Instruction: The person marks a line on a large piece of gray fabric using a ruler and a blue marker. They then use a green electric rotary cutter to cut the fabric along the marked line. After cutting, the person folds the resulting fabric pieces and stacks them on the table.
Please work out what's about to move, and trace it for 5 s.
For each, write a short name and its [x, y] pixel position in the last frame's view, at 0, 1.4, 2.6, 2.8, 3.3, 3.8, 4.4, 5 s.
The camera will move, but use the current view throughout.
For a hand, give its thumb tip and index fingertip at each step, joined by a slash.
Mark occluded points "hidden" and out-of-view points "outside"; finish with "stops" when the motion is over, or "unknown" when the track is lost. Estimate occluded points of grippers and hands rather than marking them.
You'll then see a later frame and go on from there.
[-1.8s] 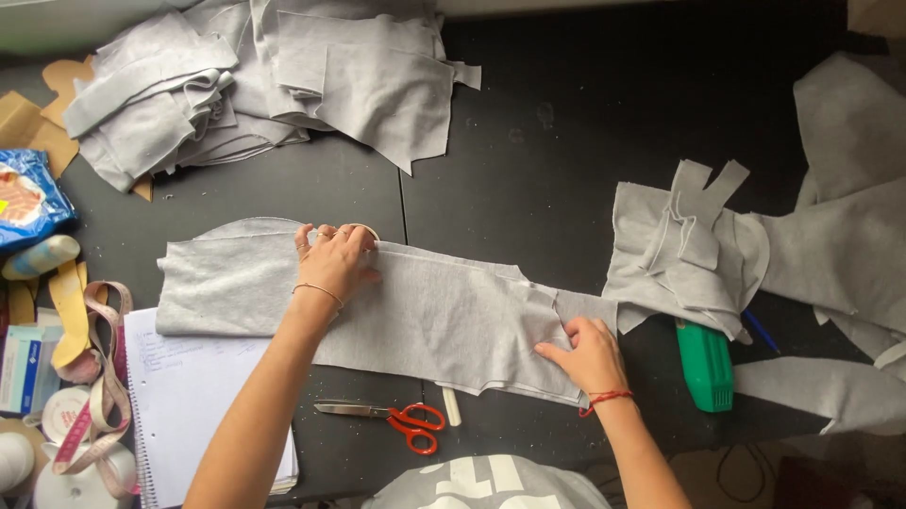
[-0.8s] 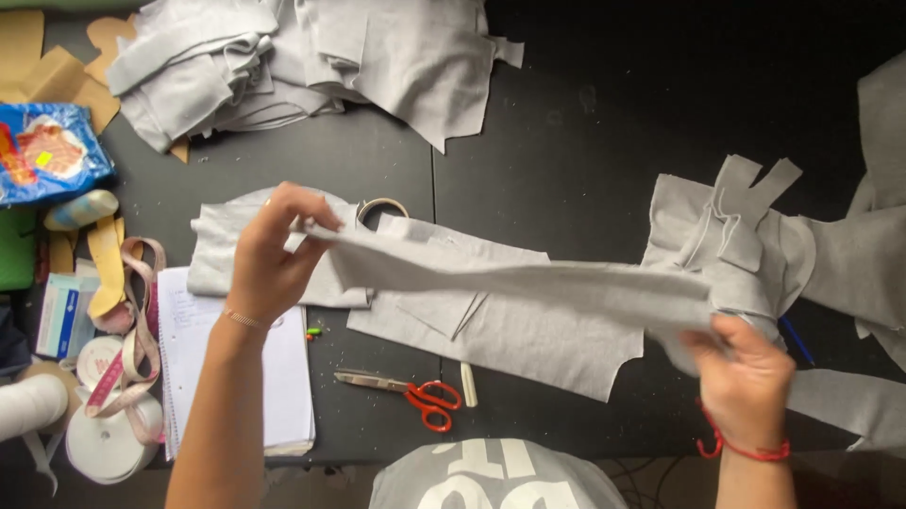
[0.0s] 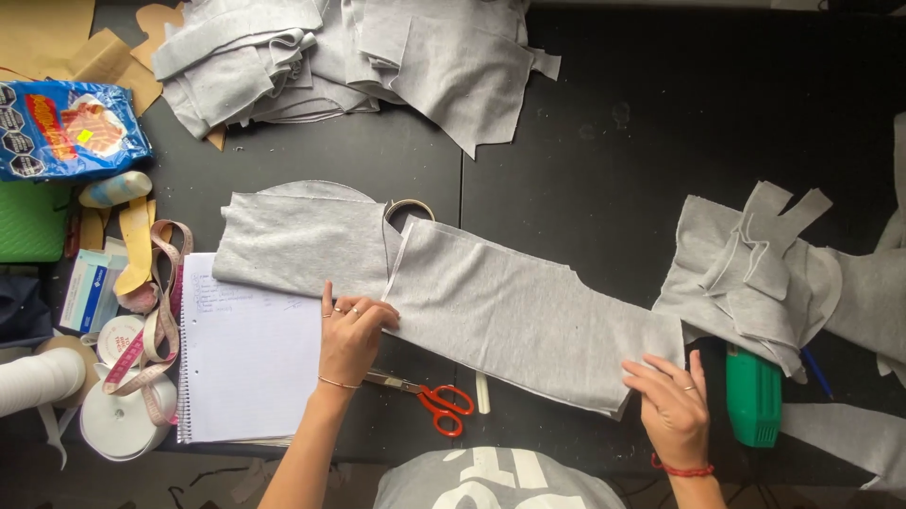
gray fabric body panel: [524, 322] [667, 335] stops
gray fabric sleeve piece: [302, 243] [304, 240] [536, 312] [536, 326] [561, 307] [645, 285] stops
narrow gray fabric strip: [767, 229] [767, 229] [767, 229] [767, 229] [767, 229] [780, 230] [542, 339] [558, 346]
left hand: [369, 312]/[387, 327] [345, 315]/[330, 311] [563, 460]/[537, 439] [507, 443]/[539, 408] [468, 321]/[455, 289] [466, 322]/[447, 282] [520, 348]/[517, 333] [523, 377]/[506, 350]
right hand: [639, 375]/[627, 387] [436, 359]/[430, 317] [520, 315]/[525, 278] [513, 327]/[509, 280] [585, 347]/[595, 298] [813, 261]/[810, 250] [617, 330]/[608, 323] [651, 351]/[646, 341]

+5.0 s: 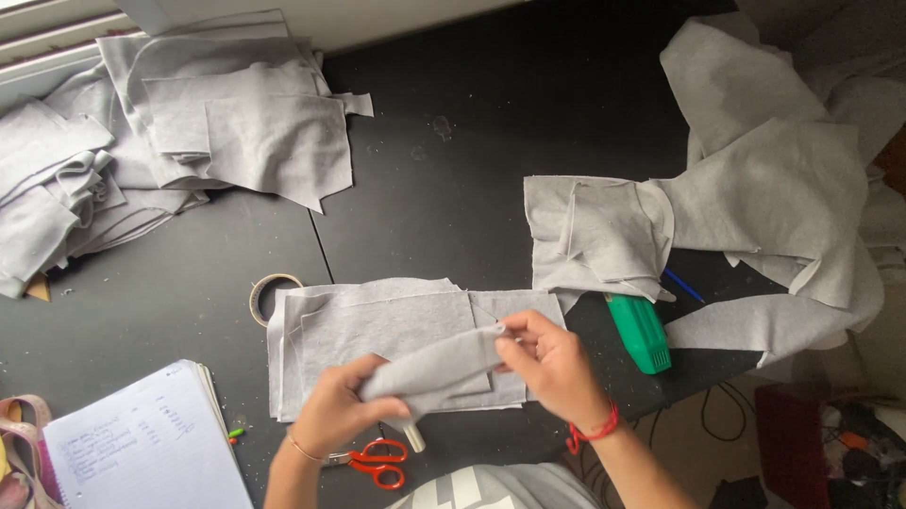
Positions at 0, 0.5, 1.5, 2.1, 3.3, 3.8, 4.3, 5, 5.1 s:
gray fabric panel bundle: hidden hidden hidden hidden hidden hidden [397, 344] [417, 350] [400, 334]
narrow gray fabric strip: [436, 368] [423, 341] [470, 347] [470, 347] [470, 347] hidden hidden hidden hidden
gray fabric pocket piece: [612, 229] [609, 234] [386, 362] [400, 363] hidden hidden hidden hidden hidden
small gray fabric rectangle: hidden hidden [597, 242] [573, 235] [302, 374] [302, 374] hidden hidden hidden
rounded gray fabric piece: [657, 219] [657, 219] [657, 219] [657, 219] [582, 223] [449, 408] [382, 346] hidden hidden
left hand: [411, 412]/[391, 392] [396, 375]/[359, 347] [302, 378]/[307, 359] [341, 357]/[333, 336] [334, 365]/[311, 327] [432, 444]/[374, 322] [270, 385]/[252, 365] [360, 378]/[358, 375] [396, 381]/[384, 384]
right hand: [500, 345]/[497, 336] [608, 276]/[606, 273] [485, 336]/[490, 314] [598, 244]/[591, 221] [616, 263]/[605, 249] [500, 369]/[476, 373] [399, 435]/[380, 417] [478, 336]/[481, 336] [419, 353]/[418, 339]

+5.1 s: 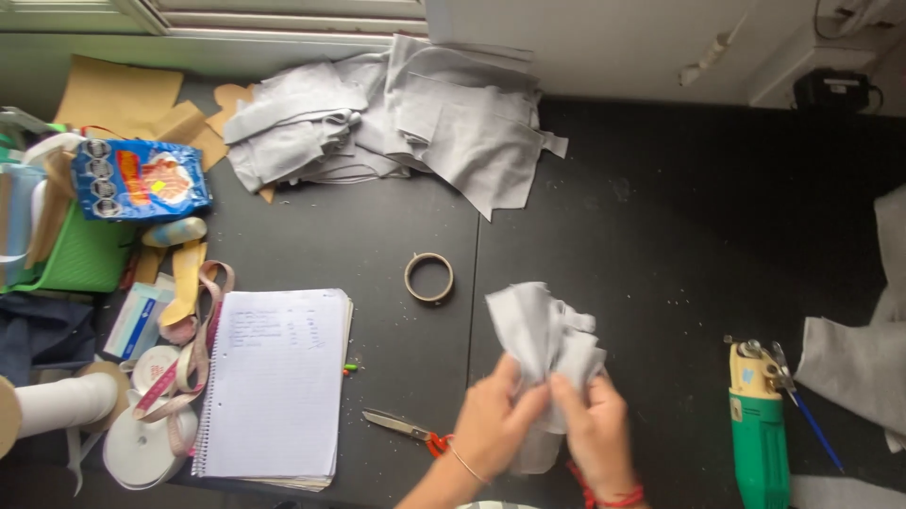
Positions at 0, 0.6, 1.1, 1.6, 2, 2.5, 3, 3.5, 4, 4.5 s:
gray fabric panel bundle: [545, 353] [521, 377] [635, 221] [692, 171] [694, 179] stops
long gray fabric body panel: hidden hidden hidden hidden hidden hidden [557, 175] [594, 214] [594, 214] [564, 269]
gray fabric pocket piece: [488, 153] [488, 153] [488, 153] [488, 153] [488, 153] [492, 170] [591, 339] [626, 394] stops
gray fabric sleeve piece: hidden hidden hidden hidden hidden hidden [516, 197] [529, 215] stops
bunch of gray fabric pieces: hidden hidden hidden hidden hidden [462, 123] [572, 283] [596, 282] [672, 328] [656, 322]
left hand: [544, 391]/[525, 389] [483, 356]/[480, 344] [616, 159]/[587, 165] [506, 142]/[500, 96] [460, 150]/[468, 90] [432, 146]/[417, 153] [496, 284]/[484, 284] [573, 307]/[562, 287] [645, 376]/[627, 311] [513, 265]/[508, 262]
right hand: [556, 378]/[554, 366] [568, 392]/[562, 390] [631, 213]/[658, 201] [703, 168]/[712, 178] [550, 120]/[578, 126] [504, 121]/[533, 140] [611, 328]/[685, 308] [610, 343]/[630, 311] [672, 355]/[673, 340] [641, 366]/[644, 336]

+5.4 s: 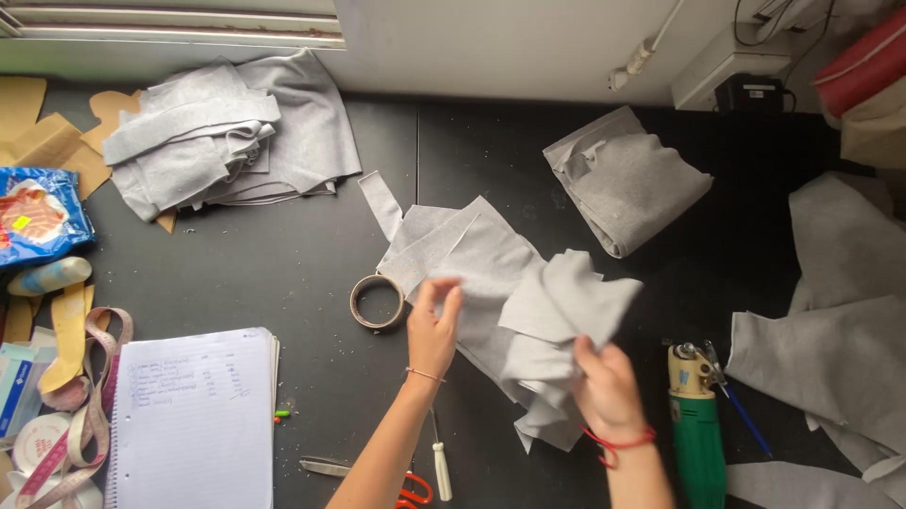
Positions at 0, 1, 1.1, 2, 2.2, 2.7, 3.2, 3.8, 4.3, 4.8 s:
long gray fabric body panel: [488, 290] [530, 312] [535, 321] outside outside [340, 449] [207, 472] stops
gray fabric pocket piece: [549, 421] [549, 421] [549, 421] [549, 421] [549, 421] [549, 421] [560, 456] [366, 493] [380, 507] [380, 507]
bunch of gray fabric pieces: [566, 311] [788, 333] [721, 307] [653, 314] stops
left hand: [456, 291]/[460, 284] [518, 302]/[514, 290] [519, 299]/[518, 283] outside outside [167, 490]/[140, 486] [190, 490]/[157, 467] [316, 456]/[390, 434] [329, 486]/[301, 448] [415, 338]/[431, 323]
right hand: [578, 340]/[563, 324] [824, 365]/[850, 345] [732, 349]/[774, 327] outside/[570, 483] outside/[571, 491] [498, 463]/[521, 442] [588, 438]/[620, 422] [457, 508]/outside [470, 471]/[464, 463] [518, 401]/[508, 383]

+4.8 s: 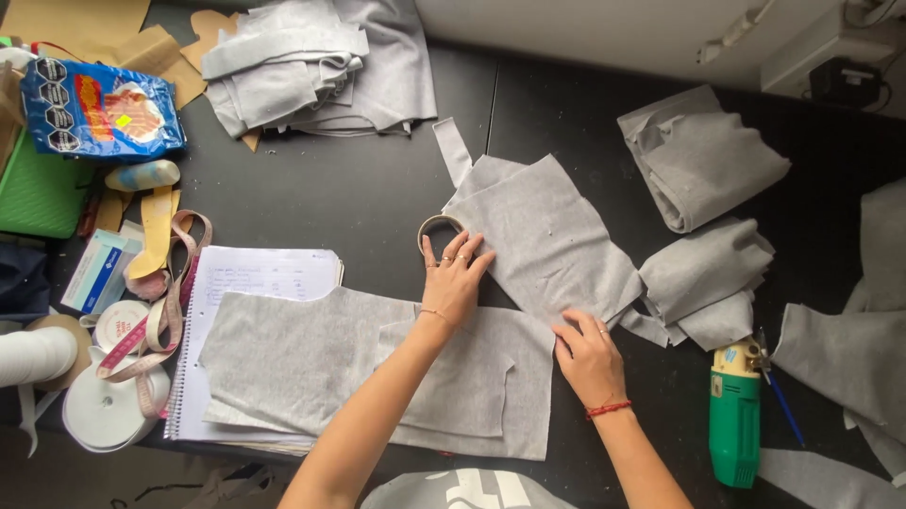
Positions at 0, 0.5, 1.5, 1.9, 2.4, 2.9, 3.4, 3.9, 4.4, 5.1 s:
gray fabric sleeve piece: [545, 240] [556, 226] [470, 300] [419, 306] stops
folded gray fabric band: hidden [563, 285] [563, 285] [563, 285] [563, 267] [440, 353] [402, 345] stops
long gray fabric strip: [453, 150] [453, 150] [453, 150] [453, 150] [453, 150] [453, 150] [519, 227] [456, 305] [434, 412] [367, 372]
left hand: [469, 272]/[488, 258] [499, 224]/[480, 200] [307, 352]/[314, 355] [365, 396]/[370, 390] [432, 382]/[444, 376] [342, 367]/[404, 341] [392, 345]/[378, 316] [483, 404]/[427, 292] [408, 383]/[413, 360] [338, 388]/[352, 325]
right hand: [561, 343]/[554, 325] [635, 277]/[627, 276] [599, 385]/[580, 385] [574, 370]/[582, 357] [594, 303]/[602, 310] [499, 385]/[495, 345] [558, 274]/[573, 261] [456, 365]/[432, 293] [429, 459]/[438, 464] [641, 311]/[668, 288]

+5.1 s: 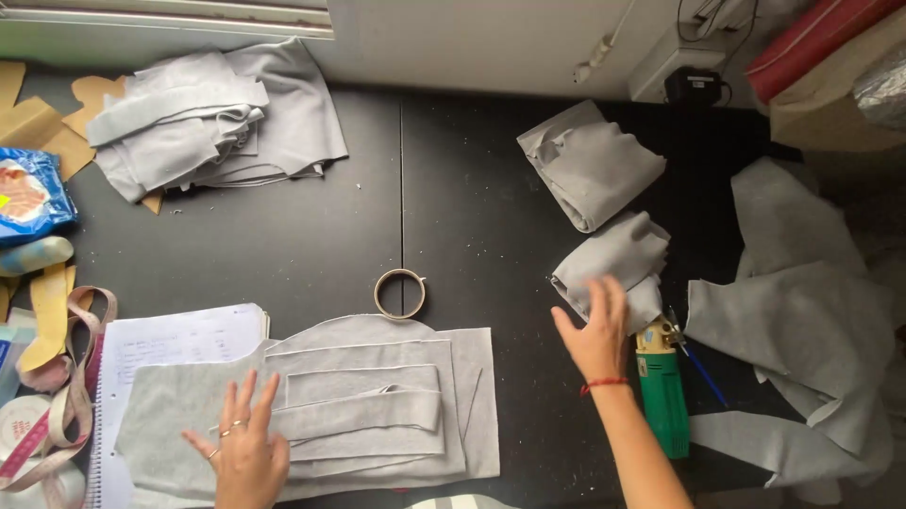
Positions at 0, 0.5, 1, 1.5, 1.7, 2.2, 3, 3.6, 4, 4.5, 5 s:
bunch of gray fabric pieces: [616, 266] [561, 289] [528, 295] stops
gray fabric cuff piece: hidden hidden [550, 316] [534, 324] [535, 346] [453, 394] [348, 457] [345, 429] [354, 387] stops
gray fabric cuff piece: hidden hidden hidden hidden hidden hidden hidden [370, 492] outside [363, 443] [369, 437]
left hand: [272, 449]/[277, 380] [435, 392]/[453, 365] [512, 317]/[492, 289] [535, 333]/[527, 322] [507, 357]/[502, 357] [394, 414]/[395, 426] [328, 446]/[329, 442] [264, 417]/[264, 412] outside [300, 437]/[291, 432] [307, 426]/[285, 423]
right hand: [557, 313]/[575, 288] [528, 344]/[520, 357] [582, 330]/[585, 306] [552, 320]/[550, 313] [558, 327]/[552, 324] [490, 383]/[502, 386] [338, 434]/[325, 433] [412, 488]/[398, 505] outside/[403, 503] [405, 418]/[409, 403] [414, 418]/[424, 405]

